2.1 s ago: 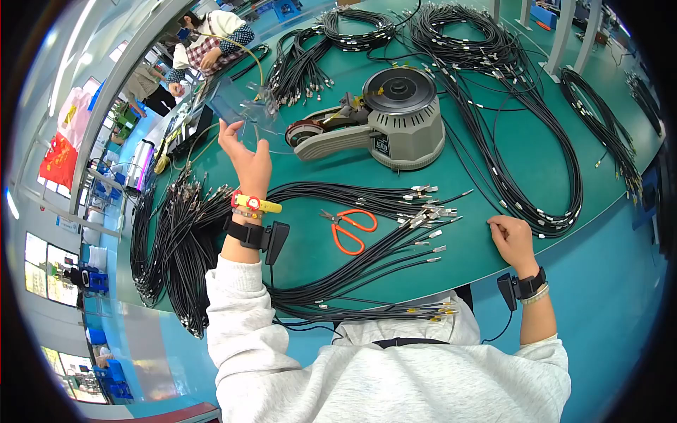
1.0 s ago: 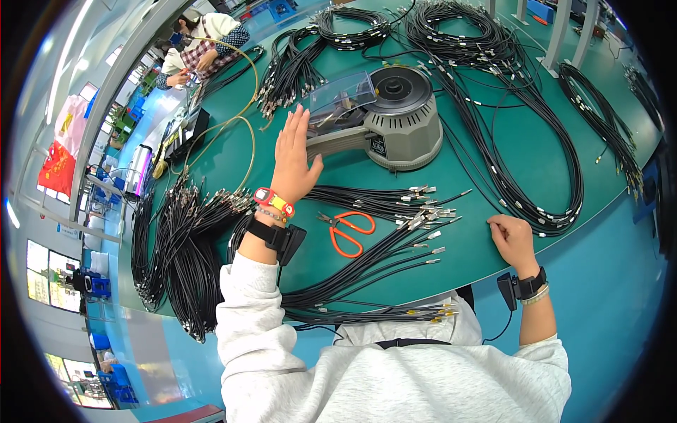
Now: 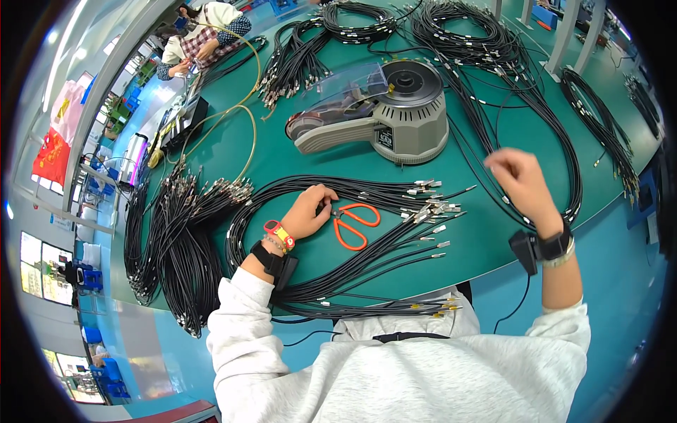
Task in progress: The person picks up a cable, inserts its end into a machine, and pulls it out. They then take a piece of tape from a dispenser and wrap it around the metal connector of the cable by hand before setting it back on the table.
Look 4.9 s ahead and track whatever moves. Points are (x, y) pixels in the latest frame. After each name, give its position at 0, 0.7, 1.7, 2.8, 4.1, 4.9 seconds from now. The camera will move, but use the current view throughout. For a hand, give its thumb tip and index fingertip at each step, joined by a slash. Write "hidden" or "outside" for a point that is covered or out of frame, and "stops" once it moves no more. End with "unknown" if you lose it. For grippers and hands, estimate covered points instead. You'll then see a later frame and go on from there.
strip of amber tape: hidden hidden (429, 68) (468, 73) hidden (465, 70)
left hand: (327, 209)/(334, 200) (351, 209)/(354, 207) (353, 222)/(356, 220) (358, 230)/(360, 226) stops
right hand: (491, 169)/(488, 167) (424, 99)/(426, 97) (422, 73)/(430, 68) (454, 76)/(466, 63) (424, 85)/(429, 69) (450, 80)/(467, 69)

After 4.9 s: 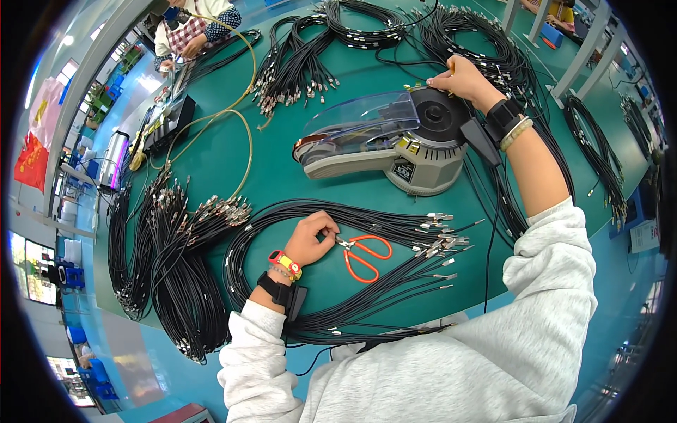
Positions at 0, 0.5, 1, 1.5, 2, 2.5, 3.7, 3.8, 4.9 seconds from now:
strip of amber tape: (449, 72) (464, 101) (468, 159) (463, 197) (506, 212) (555, 221) (568, 238) (568, 238) hidden
small piece of amber tape: hidden hidden (460, 198) (447, 208) (389, 220) (358, 227) (438, 236) (437, 236) (431, 67)
left hand: (334, 235)/(336, 230) (332, 215)/(336, 209) (455, 213)/(457, 194) (440, 214)/(441, 214) (386, 225)/(389, 225) (354, 230)/(360, 227) (433, 249)/(437, 233) (433, 249)/(436, 233) (417, 243)/(423, 224)
right hand: (432, 81)/(450, 71) (454, 51)/(448, 80) (489, 106)/(451, 130) (480, 145)/(457, 161) (543, 188)/(526, 190) (548, 217)/(556, 220) (441, 236)/(445, 224) (440, 235)/(444, 224) (428, 61)/(431, 66)

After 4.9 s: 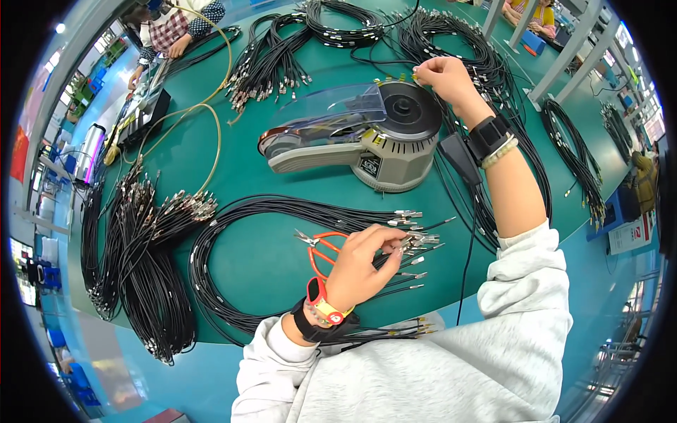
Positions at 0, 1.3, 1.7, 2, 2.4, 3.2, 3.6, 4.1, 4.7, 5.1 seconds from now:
left hand: (397, 253)/(403, 235) (389, 258)/(393, 246) unknown
right hand: (414, 70)/(416, 75) (404, 76)/(405, 68) (383, 87)/(379, 85) (372, 89)/(371, 88) (390, 64)/(392, 63) (424, 81)/(424, 69) (425, 82)/(421, 67) (417, 86)/(415, 75) (403, 80)/(408, 87) (398, 80)/(403, 91)

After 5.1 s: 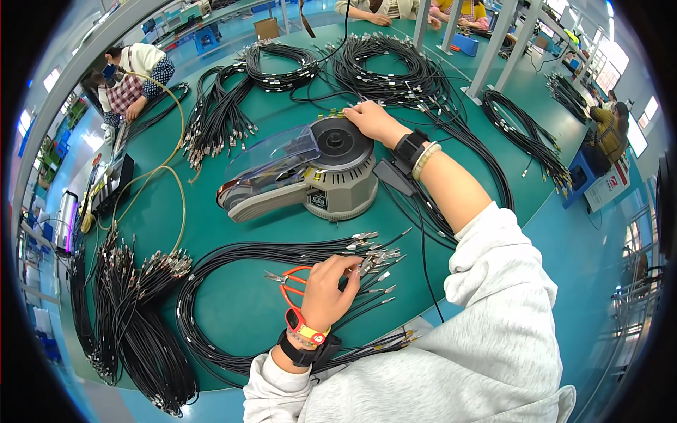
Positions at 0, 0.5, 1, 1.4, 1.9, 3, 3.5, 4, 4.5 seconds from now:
grey automatic tape machine: (317, 174) (317, 174) (317, 174) (296, 158) (289, 159) (293, 117) stops
blue tape dispenser: hidden hidden hidden hidden hidden (287, 6) (287, 6) (217, 70) (191, 126)
left hand: (357, 273)/(358, 261) (352, 269)/(353, 258) (319, 236)/(302, 214) (332, 195)/(285, 188) (320, 197)/(278, 186) (265, 56)/(252, 39) (245, 47)/(243, 57) (202, 78)/(214, 77) (186, 138)/(198, 137)
right hand: (343, 112)/(350, 122) (397, 92)/(397, 79) (433, 163)/(423, 129) (319, 195)/(348, 145) (309, 187)/(346, 146) (433, 233)/(416, 204) (443, 202)/(435, 181) (444, 194)/(441, 181) (458, 156)/(452, 152)

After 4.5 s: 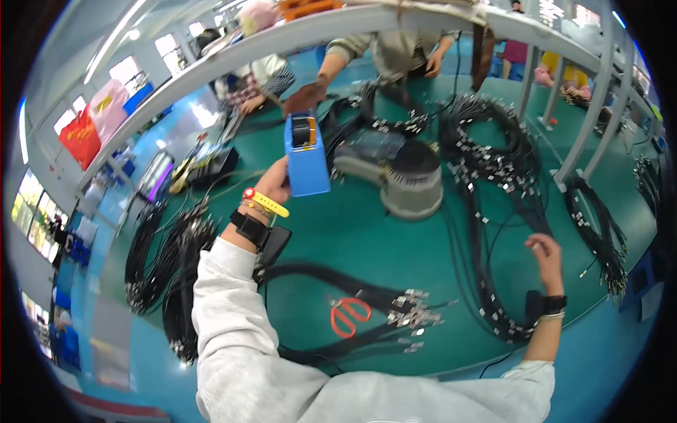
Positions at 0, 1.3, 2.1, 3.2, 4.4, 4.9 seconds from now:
blue tape dispenser: (307, 153) (440, 323) (306, 298) (297, 283) (306, 277) (290, 275)
left hand: (299, 155)/(309, 157) (430, 339)/(431, 316) (298, 296)/(317, 290) (316, 275)/(311, 237) (325, 272)/(313, 237) (315, 266)/(307, 229)
right hand: (533, 242)/(529, 237) (445, 357)/(455, 305) (320, 303)/(332, 274) (520, 223)/(522, 206) (455, 302)/(455, 299) (457, 302)/(457, 300)

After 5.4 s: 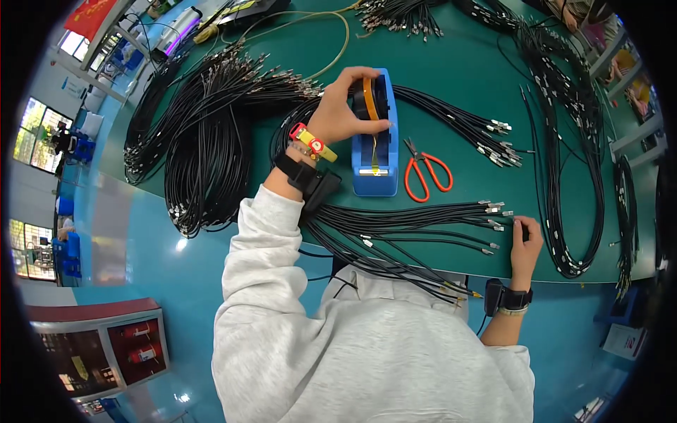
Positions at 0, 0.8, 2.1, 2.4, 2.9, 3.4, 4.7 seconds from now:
left hand: (388, 131)/(381, 80) (363, 106)/(380, 78) (392, 146)/(394, 91) (395, 147)/(397, 91) (396, 145)/(394, 88) (400, 148)/(397, 91) (390, 146)/(392, 91)
right hand: (519, 221)/(518, 218) (521, 221)/(520, 219) (395, 179)/(401, 177) (412, 186)/(406, 176) (396, 166)/(399, 162) (406, 165)/(398, 161) (401, 208)/(417, 198)

